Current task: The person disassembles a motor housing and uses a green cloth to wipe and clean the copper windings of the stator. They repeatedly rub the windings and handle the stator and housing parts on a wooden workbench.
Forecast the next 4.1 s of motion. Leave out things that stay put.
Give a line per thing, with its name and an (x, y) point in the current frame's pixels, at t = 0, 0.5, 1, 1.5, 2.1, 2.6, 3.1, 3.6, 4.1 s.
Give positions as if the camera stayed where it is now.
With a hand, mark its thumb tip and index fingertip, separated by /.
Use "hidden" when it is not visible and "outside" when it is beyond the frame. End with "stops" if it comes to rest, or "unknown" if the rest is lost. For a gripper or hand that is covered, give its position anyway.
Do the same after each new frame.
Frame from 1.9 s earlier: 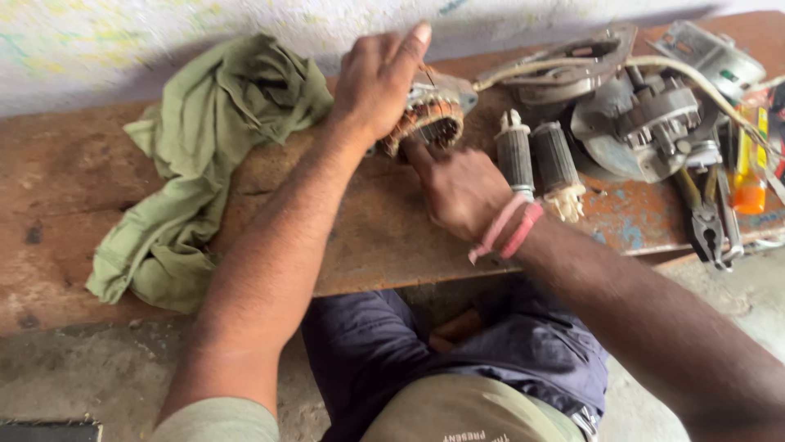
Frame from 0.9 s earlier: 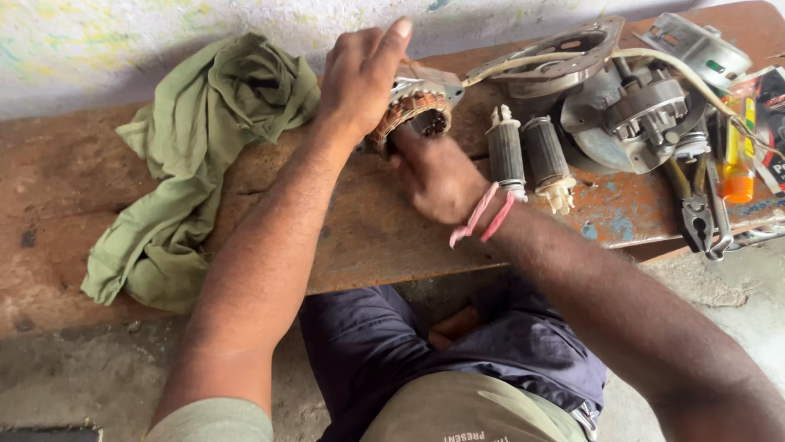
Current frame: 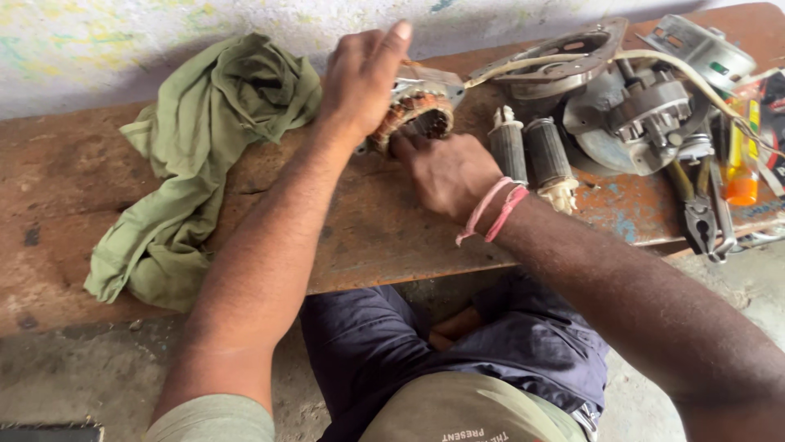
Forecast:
motor stator with copper windings: (413, 108) (424, 115) (429, 110) (434, 112) (426, 110) stops
left hand: (405, 30)/(394, 74) (416, 34)/(396, 80) (423, 36)/(404, 82) (428, 37)/(408, 82) (420, 37)/(405, 80) (418, 36)/(403, 80) (419, 35)/(403, 79) (417, 38)/(399, 79) (418, 40)/(396, 80)
right hand: (429, 173)/(409, 141) (455, 165)/(434, 143) (432, 163)/(417, 147) (448, 177)/(441, 150) (433, 165)/(432, 145) (434, 174)/(423, 125) (438, 172)/(428, 136) (432, 177)/(425, 141) (423, 174)/(414, 136)

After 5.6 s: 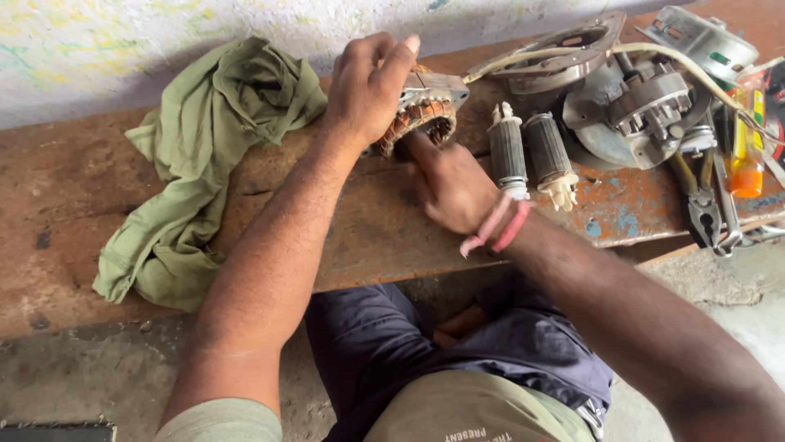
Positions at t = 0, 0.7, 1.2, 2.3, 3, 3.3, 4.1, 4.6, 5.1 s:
motor stator with copper windings: (421, 113) (421, 113) (420, 110) (421, 110) (419, 108) (420, 108) (420, 109) (423, 116) (437, 106)
small piece of brown sandpaper: hidden hidden hidden hidden hidden hidden hidden (452, 191) (472, 173)
left hand: (411, 42)/(399, 80) (412, 41)/(398, 80) (413, 39)/(394, 77) (411, 37)/(395, 63) (409, 41)/(394, 80) (408, 39)/(390, 80) (413, 36)/(393, 77) (428, 62)/(424, 49) (449, 87)/(438, 63)
right hand: (414, 167)/(406, 146) (431, 171)/(419, 129) (429, 173)/(418, 135) (425, 174)/(412, 133) (423, 168)/(415, 145) (425, 174)/(414, 139) (431, 165)/(420, 131) (483, 198)/(464, 171) (467, 181)/(477, 180)

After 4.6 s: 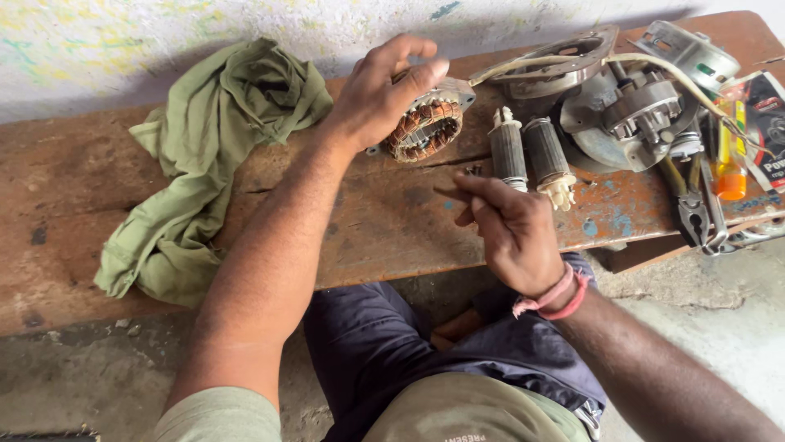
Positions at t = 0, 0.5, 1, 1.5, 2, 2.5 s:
motor stator with copper windings: (424, 120) (439, 111) stops
small piece of brown sandpaper: (453, 194) (472, 176) hidden hidden hidden hidden
left hand: (431, 68)/(426, 57) (451, 93)/(439, 70) (463, 80)/(437, 80) (469, 86)/(446, 88) (463, 86)/(443, 88) (466, 86)/(442, 82)
right hand: (483, 201)/(464, 174) (467, 184)/(477, 183) (442, 163)/(431, 139) (449, 170)/(440, 139) (444, 168)/(434, 134) (447, 169)/(436, 133)

